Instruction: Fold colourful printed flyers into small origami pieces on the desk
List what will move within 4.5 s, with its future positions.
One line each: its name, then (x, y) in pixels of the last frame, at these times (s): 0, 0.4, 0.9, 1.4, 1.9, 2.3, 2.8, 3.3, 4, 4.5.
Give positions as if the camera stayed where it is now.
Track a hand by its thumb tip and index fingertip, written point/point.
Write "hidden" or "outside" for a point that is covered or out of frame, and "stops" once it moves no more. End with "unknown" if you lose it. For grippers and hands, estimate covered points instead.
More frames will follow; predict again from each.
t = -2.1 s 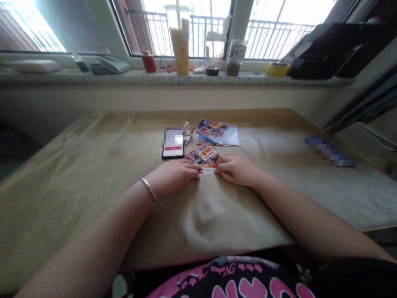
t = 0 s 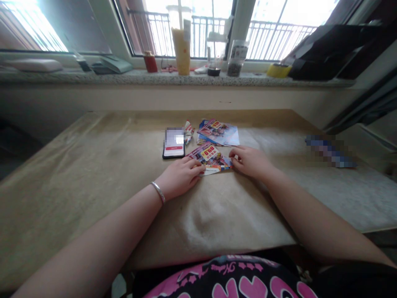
partly folded colourful flyer: (208, 160) (218, 167) (216, 169) (212, 168) (212, 157) (212, 158) (212, 158) (217, 161) (219, 162) (221, 162)
left hand: (200, 176)/(206, 170) (199, 174)/(208, 174) (201, 174)/(207, 169) (204, 176)/(209, 170) (203, 178)/(207, 171) (200, 174)/(203, 168) (202, 178)/(207, 164) (204, 184)/(213, 167) unknown
right hand: (233, 159)/(230, 158) (229, 161)/(223, 152) (227, 164)/(223, 159) (226, 160)/(223, 161) (225, 160)/(221, 157) (223, 172)/(218, 162) (224, 170)/(219, 171) (225, 161)/(223, 164) (224, 160)/(224, 160) (227, 160)/(227, 156)

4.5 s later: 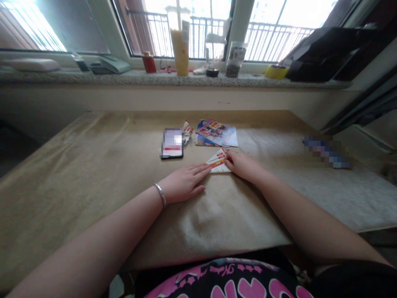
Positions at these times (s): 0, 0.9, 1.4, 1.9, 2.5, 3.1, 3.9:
right hand: (225, 161)/(225, 157) (229, 164)/(229, 165) (221, 163)/(224, 160) (220, 166)/(221, 168) stops

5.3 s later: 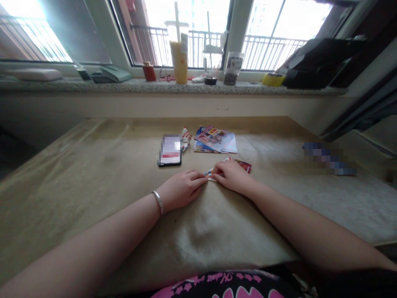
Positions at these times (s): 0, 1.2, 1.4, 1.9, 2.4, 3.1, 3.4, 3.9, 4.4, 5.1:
left hand: (201, 188)/(210, 182) (199, 186)/(211, 181) (199, 187)/(210, 181) (199, 187)/(209, 182) (197, 188)/(207, 184) (192, 186)/(202, 185) (190, 186)/(199, 186) (188, 186)/(200, 184) (196, 188)/(205, 184) (195, 189)/(204, 184)
right hand: (212, 175)/(216, 177) (212, 176)/(214, 175) (212, 179)/(209, 179) (212, 181)/(208, 184) (213, 181)/(209, 183) (212, 182)/(208, 184) (213, 182)/(209, 184) (212, 181)/(206, 182) (208, 177)/(211, 177) (208, 178)/(211, 177)

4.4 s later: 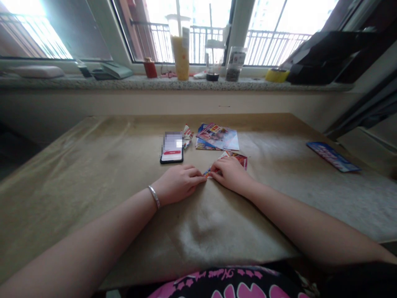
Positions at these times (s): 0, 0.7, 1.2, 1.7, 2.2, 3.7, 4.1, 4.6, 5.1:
partly folded colourful flyer: (225, 163) (225, 164) (225, 164) (224, 164) (224, 164) (214, 158) (214, 158) (212, 159) (210, 160)
left hand: (198, 184)/(207, 181) (197, 185)/(206, 181) (197, 183)/(206, 180) (193, 183)/(200, 182) (191, 181)/(199, 180) (198, 184)/(204, 182) (198, 183)/(206, 181) stops
right hand: (209, 173)/(213, 173) (210, 174)/(213, 174) (210, 174)/(213, 174) (210, 174)/(213, 174) (210, 175)/(213, 174) (211, 179)/(205, 180) (212, 177)/(208, 178) (215, 174)/(210, 177) (217, 172)/(212, 175)

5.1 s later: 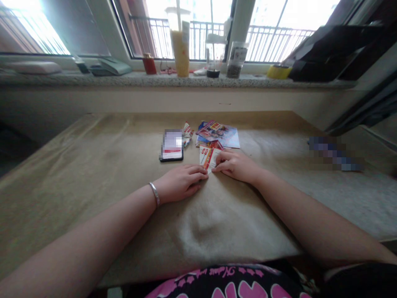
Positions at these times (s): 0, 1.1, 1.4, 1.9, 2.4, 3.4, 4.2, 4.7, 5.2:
partly folded colourful flyer: (210, 157) (208, 157) (208, 157) (208, 158) (208, 158) (214, 158) (218, 160) stops
left hand: (200, 187)/(208, 180) (200, 187)/(207, 181) (200, 187)/(208, 181) (200, 187)/(207, 182) (200, 187)/(207, 182) (198, 182)/(200, 183) (196, 176)/(203, 175) (193, 177)/(201, 177) (191, 176)/(198, 176)
right hand: (218, 169)/(213, 173) (224, 162)/(217, 165) (223, 161)/(217, 164) (226, 158)/(217, 159) (228, 156)/(219, 156) (214, 177)/(206, 177) (213, 177)/(203, 175) (221, 175)/(212, 177) (225, 175)/(218, 177)

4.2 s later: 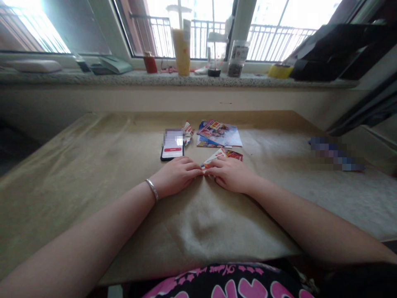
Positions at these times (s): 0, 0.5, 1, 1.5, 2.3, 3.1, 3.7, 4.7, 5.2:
partly folded colourful flyer: (219, 160) (218, 161) (217, 161) (216, 159) (217, 161) (218, 161) (211, 171) (214, 175) (213, 179)
left hand: (197, 175)/(203, 174) (194, 176)/(202, 176) (191, 175)/(199, 175) (191, 176)/(196, 177) (188, 176)/(193, 178) (189, 178)/(193, 179) (200, 182)/(205, 179) (199, 182)/(209, 174) (200, 180)/(208, 166)
right hand: (214, 176)/(204, 174) (222, 175)/(212, 176) (226, 174)/(218, 177) (225, 171)/(219, 174) (240, 168)/(233, 174) (240, 162)/(236, 167) (221, 170)/(216, 163) (227, 174)/(228, 176) (223, 184)/(210, 171)

